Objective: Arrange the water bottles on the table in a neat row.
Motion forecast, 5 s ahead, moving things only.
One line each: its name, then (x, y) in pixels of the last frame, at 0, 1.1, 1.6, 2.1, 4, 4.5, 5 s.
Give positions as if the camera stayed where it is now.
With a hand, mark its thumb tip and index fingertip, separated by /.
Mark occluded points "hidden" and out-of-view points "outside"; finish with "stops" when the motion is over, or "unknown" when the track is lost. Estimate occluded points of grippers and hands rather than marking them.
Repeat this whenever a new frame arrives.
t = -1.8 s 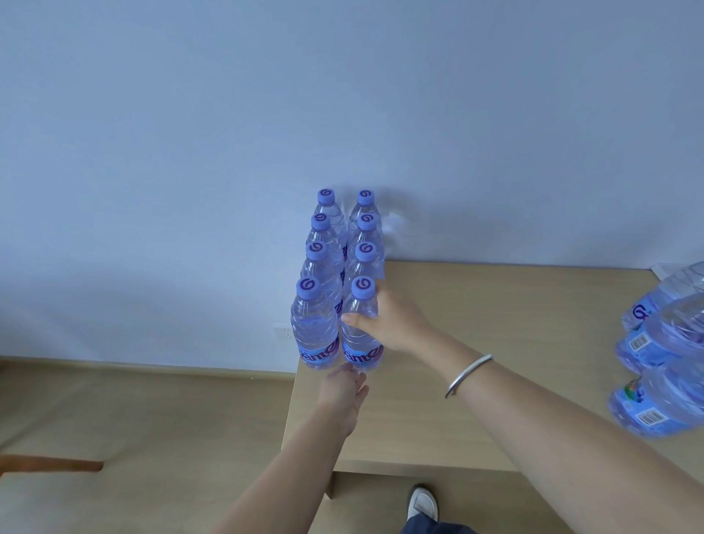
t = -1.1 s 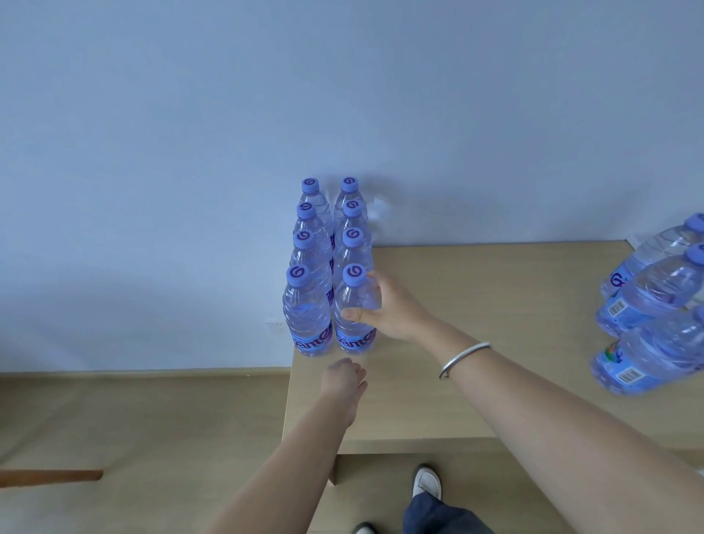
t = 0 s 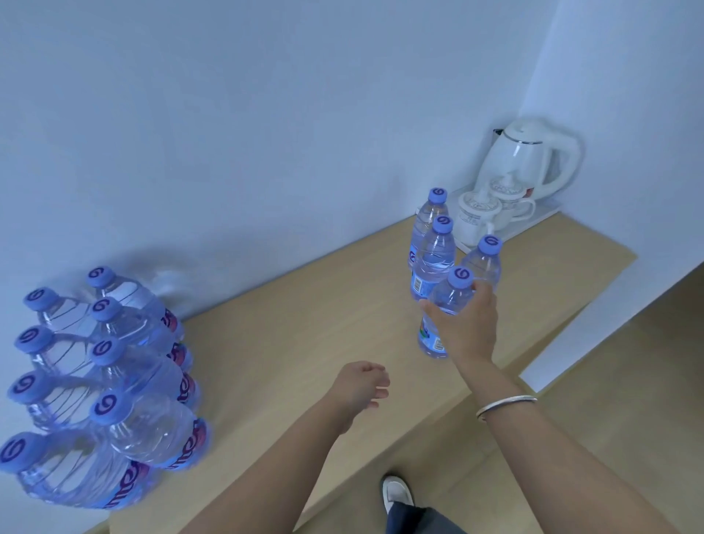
clear water bottle with blue cap: (445, 312) (314, 339) (286, 335) (262, 332) (182, 293) stops
left hand: (384, 374)/(387, 371) (297, 373)/(345, 390) (264, 385)/(285, 369) (243, 379)/(279, 369) unknown
right hand: (422, 299)/(464, 286) (311, 320)/(280, 292) (259, 306)/(265, 305) (236, 311)/(226, 309) (173, 299)/(168, 279) (165, 295)/(168, 260) (256, 244)/(261, 243)

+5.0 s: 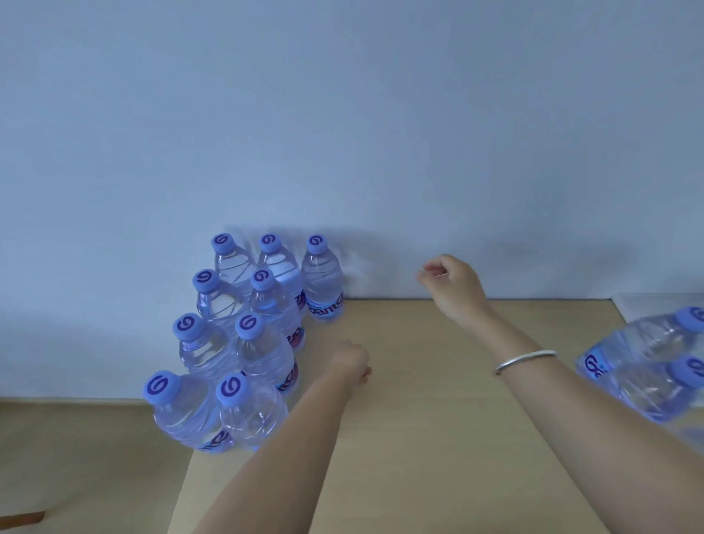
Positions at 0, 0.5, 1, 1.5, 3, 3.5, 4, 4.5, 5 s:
clear water bottle with blue cap: (638, 341) (638, 341) (637, 350) (603, 297) (366, 307) (340, 322) (331, 340) (325, 337) (324, 313)
left hand: (363, 356)/(365, 343) (502, 396)/(506, 385) (530, 407)/(536, 400) (490, 380)/(498, 383) (339, 358)/(364, 360) (321, 374)/(341, 373) (329, 399)/(333, 399) (331, 392)/(337, 382) (339, 374)/(337, 351)
right hand: (416, 271)/(420, 270) (672, 331)/(682, 327) (673, 324)/(701, 318) (649, 257)/(677, 262) (356, 270)/(362, 243) (321, 301)/(333, 258) (309, 334)/(323, 306) (311, 340)/(311, 306) (313, 313)/(315, 282)

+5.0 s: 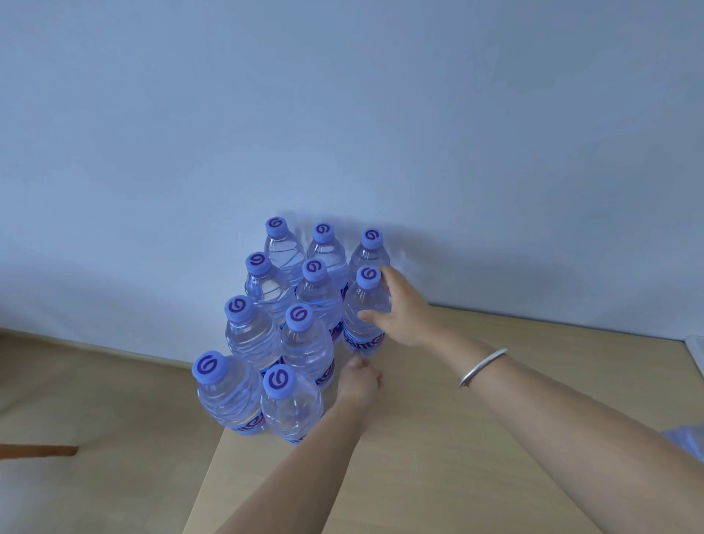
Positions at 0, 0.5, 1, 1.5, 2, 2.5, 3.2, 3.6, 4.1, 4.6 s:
clear water bottle with blue cap: (688, 440) (688, 440) (688, 440) outside (661, 431) (532, 371) (478, 374) (419, 363) (383, 357) (361, 367)
left hand: (373, 376)/(372, 351) (373, 379)/(360, 351) (461, 396)/(467, 393) (585, 473)/(586, 468) (567, 486)/(544, 419) (526, 454)/(494, 387) (479, 503)/(485, 452) (435, 466)/(423, 421) (388, 431)/(379, 408) (367, 441)/(362, 419)
right hand: (358, 311)/(363, 279) (360, 310)/(362, 267) (440, 341)/(439, 310) outside outside (600, 335)/outside (483, 323)/(489, 287) (405, 325)/(411, 298) (364, 339)/(376, 311) (346, 362)/(353, 333)

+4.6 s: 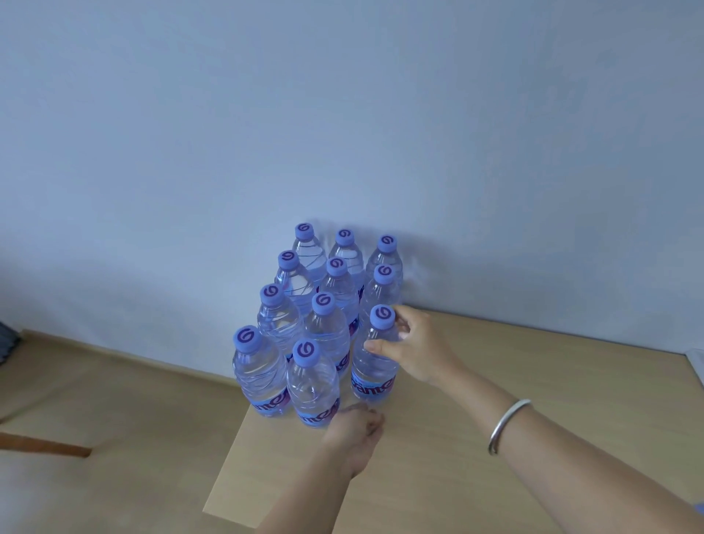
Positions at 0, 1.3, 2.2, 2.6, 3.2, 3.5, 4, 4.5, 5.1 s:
clear water bottle with blue cap: outside outside outside outside (477, 522) (414, 480) (376, 428) (361, 413) (361, 396)
left hand: (378, 427)/(374, 410) (462, 449)/(463, 429) outside/(568, 525) outside outside outside/(403, 496) (373, 470)/(368, 454) (360, 450)/(347, 450) (353, 436)/(345, 455)
right hand: (362, 344)/(370, 320) (656, 400)/(660, 385) outside (691, 514)/(662, 483) (453, 443)/(447, 408) (393, 467)/(393, 412) (358, 435)/(365, 372) (345, 418)/(356, 376) (353, 404)/(355, 355)

